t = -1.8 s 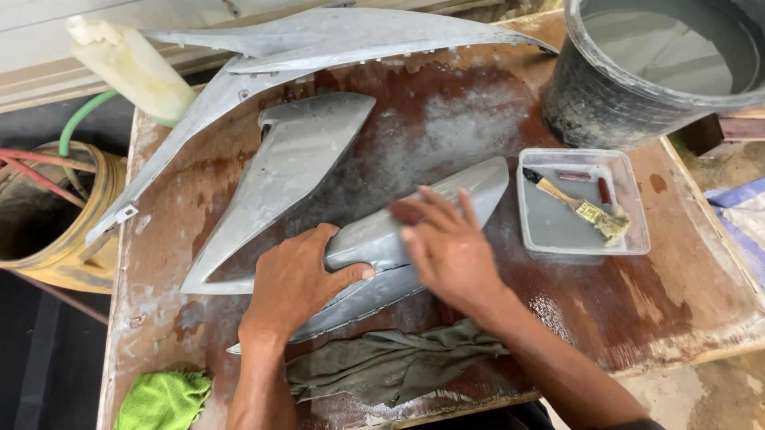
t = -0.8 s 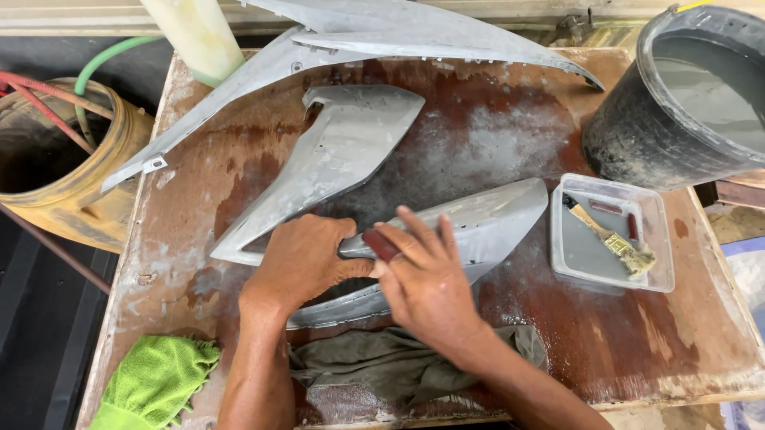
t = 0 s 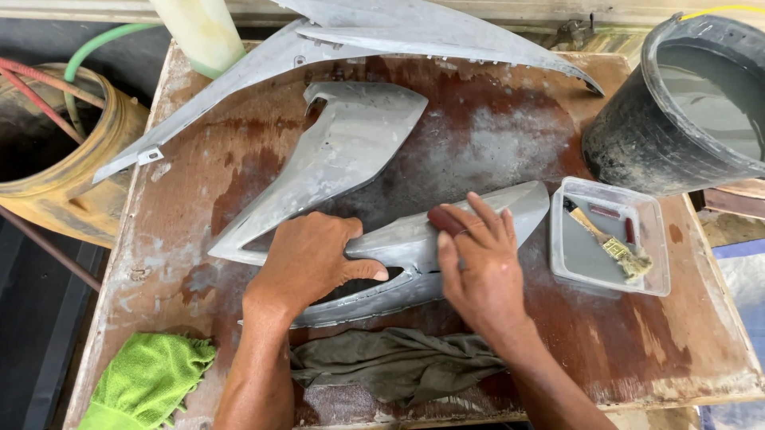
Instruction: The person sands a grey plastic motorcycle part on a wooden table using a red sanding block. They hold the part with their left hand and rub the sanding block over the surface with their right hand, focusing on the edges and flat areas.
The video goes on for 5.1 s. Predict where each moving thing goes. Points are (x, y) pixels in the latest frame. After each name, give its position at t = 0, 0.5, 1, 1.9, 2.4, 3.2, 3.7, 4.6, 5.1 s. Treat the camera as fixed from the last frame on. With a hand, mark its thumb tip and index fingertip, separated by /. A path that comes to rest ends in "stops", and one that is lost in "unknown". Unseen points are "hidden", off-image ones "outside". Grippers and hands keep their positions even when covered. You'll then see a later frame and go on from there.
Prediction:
red sanding block: (445, 220) (432, 220) (443, 220) (443, 222) (434, 225) (423, 231) (430, 228) (453, 219) (462, 218)
right hand: (446, 235)/(442, 248) (431, 233)/(428, 244) (446, 234)/(440, 242) (447, 235)/(442, 240) (435, 238)/(430, 247) (421, 245)/(414, 245) (429, 241)/(422, 240) (451, 235)/(448, 248) (458, 228)/(453, 241)

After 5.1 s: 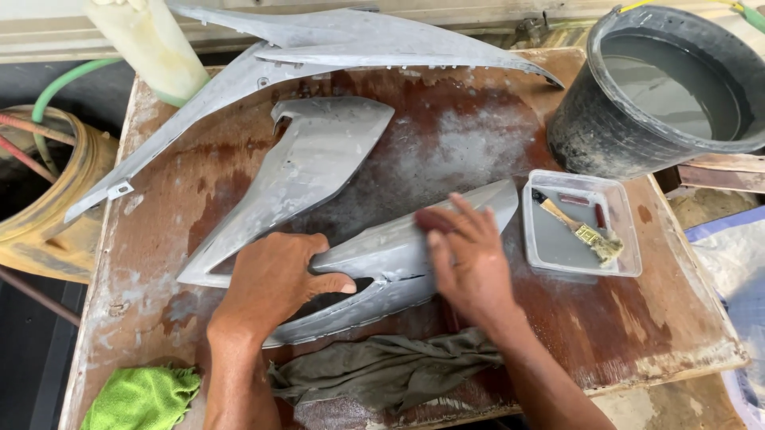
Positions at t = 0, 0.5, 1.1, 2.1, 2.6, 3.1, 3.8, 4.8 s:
grey V-shaped motorcycle fairing: (356, 256) (380, 246) stops
red sanding block: (433, 221) (465, 212) (484, 207) (499, 206) (506, 200) (509, 197) (502, 193) (493, 187)
left hand: (353, 290)/(323, 271) (393, 282)/(351, 221) (404, 277)/(360, 226) (397, 278)/(358, 226) stops
right hand: (430, 232)/(428, 245) (461, 221)/(456, 238) (476, 221)/(470, 217) (493, 221)/(493, 213) (503, 213)/(504, 215) (508, 209)/(508, 208) (499, 204)/(499, 197) (495, 195)/(490, 205)

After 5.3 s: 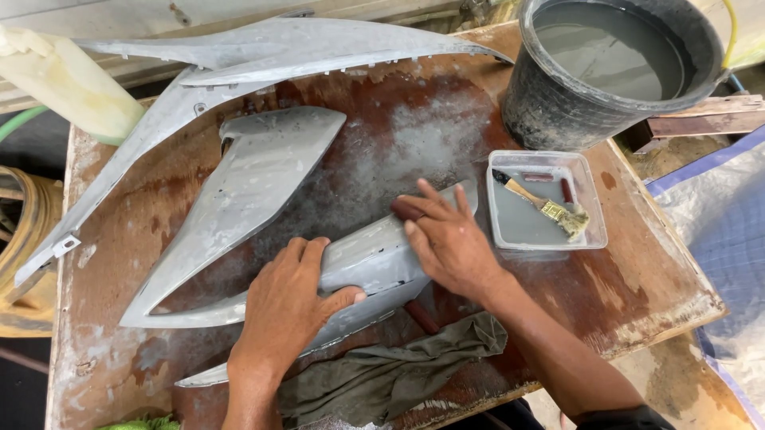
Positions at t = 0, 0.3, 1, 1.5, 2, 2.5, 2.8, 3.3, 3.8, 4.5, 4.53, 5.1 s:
grey V-shaped motorcycle fairing: (350, 259) (352, 259) (349, 262) (348, 265) (349, 265) (352, 261) (356, 259) (354, 260) (331, 264) (308, 273) (308, 273) (301, 273)
red sanding block: (408, 209) (449, 196) (398, 228) (385, 237) (379, 239) (450, 214) (447, 222) (455, 218) (471, 207) (447, 217) (449, 212) (453, 185)
left hand: (365, 294)/(321, 247) (367, 298)/(324, 247) (368, 301)/(315, 231) (366, 303)/(313, 229) (369, 302)/(317, 229) (369, 302)/(322, 234) (368, 297)/(330, 242) (365, 296)/(334, 241) (425, 263)/(406, 208) (399, 266)/(381, 215) stops
right hand: (407, 228)/(400, 215) (449, 210)/(443, 206) (398, 247)/(394, 258) (387, 256)/(374, 247) (379, 257)/(385, 281) (450, 228)/(448, 229) (448, 235)/(438, 220) (452, 233)/(450, 250) (464, 220)/(464, 228) (443, 229)/(443, 238) (444, 223)/(445, 233) (450, 189)/(445, 199)

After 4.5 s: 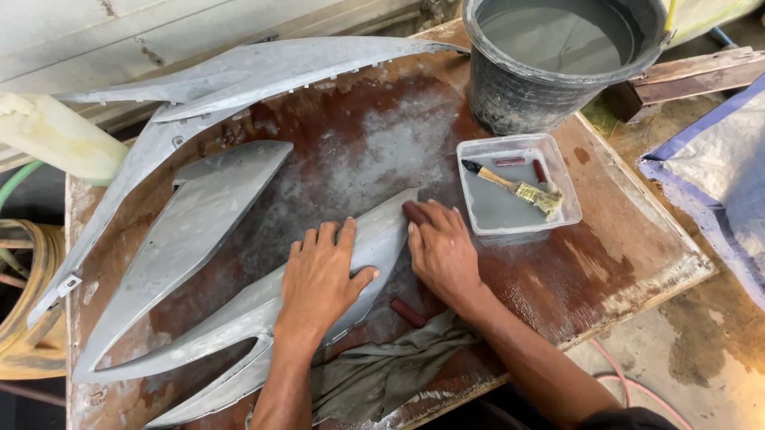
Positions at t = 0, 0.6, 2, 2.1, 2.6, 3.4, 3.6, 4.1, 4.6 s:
red sanding block: (415, 213) (420, 185) (419, 228) (418, 229) (415, 235) (404, 259) (415, 235) (421, 216) (420, 199)
right hand: (410, 225)/(415, 233) (417, 190)/(417, 200) (409, 236)/(413, 259) (408, 236)/(413, 262) (404, 245)/(407, 264) (392, 269)/(396, 288) (404, 248)/(409, 263) (411, 228)/(414, 239) (413, 209)/(412, 212)

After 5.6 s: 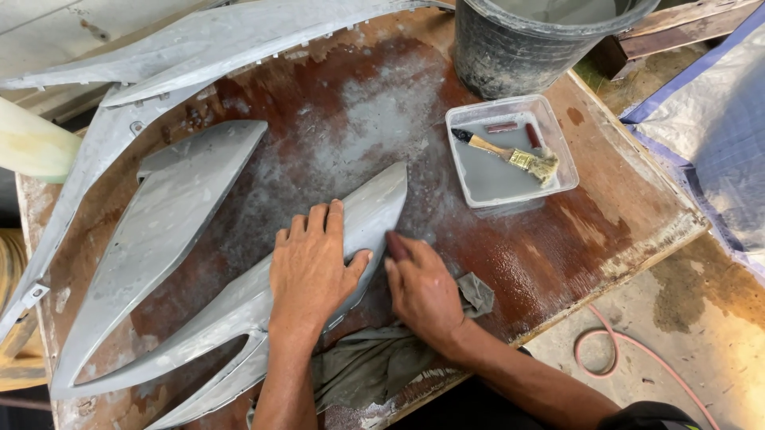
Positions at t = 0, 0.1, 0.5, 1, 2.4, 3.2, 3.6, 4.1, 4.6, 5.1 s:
red sanding block: (396, 245) (410, 219) (391, 259) (398, 229) (410, 202) (418, 196) (406, 194) (391, 211) (401, 200) (411, 184)
right hand: (389, 264)/(394, 271) (401, 235)/(410, 247) (381, 273)/(397, 288) (393, 238)/(401, 252) (405, 217)/(411, 225) (413, 213)/(414, 206) (400, 209)/(400, 212) (385, 228)/(381, 230) (399, 216)/(396, 221) (408, 197)/(406, 202)

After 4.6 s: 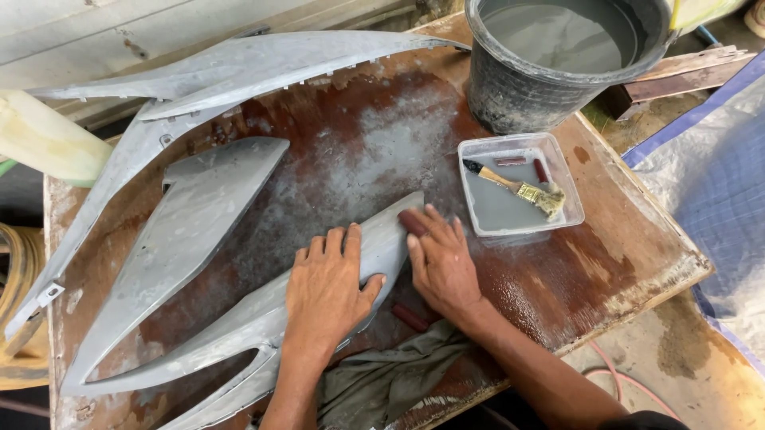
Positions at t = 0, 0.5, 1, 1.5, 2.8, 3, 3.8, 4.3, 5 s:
grey V-shaped motorcycle fairing: (282, 297) (281, 299) (291, 296) (307, 286) (292, 301) (298, 293) (322, 269) (320, 273) (309, 290)
red sanding block: (412, 222) (422, 208) (502, 186) hidden (390, 241) (415, 224) (374, 258) (365, 274) (384, 285)
left hand: (379, 278)/(352, 230) (379, 279)/(351, 232) (387, 274)/(358, 227) (482, 225)/(476, 206) (299, 323)/(247, 288) (310, 322)/(266, 285) (347, 295)/(300, 259) (336, 311)/(301, 249) (325, 332)/(297, 252)
right hand: (410, 238)/(406, 243) (419, 220)/(417, 224) (494, 198)/(504, 220) (495, 199)/(510, 202) (381, 263)/(396, 266) (405, 240)/(416, 242) (376, 281)/(364, 244) (360, 304)/(355, 257) (388, 304)/(363, 284)

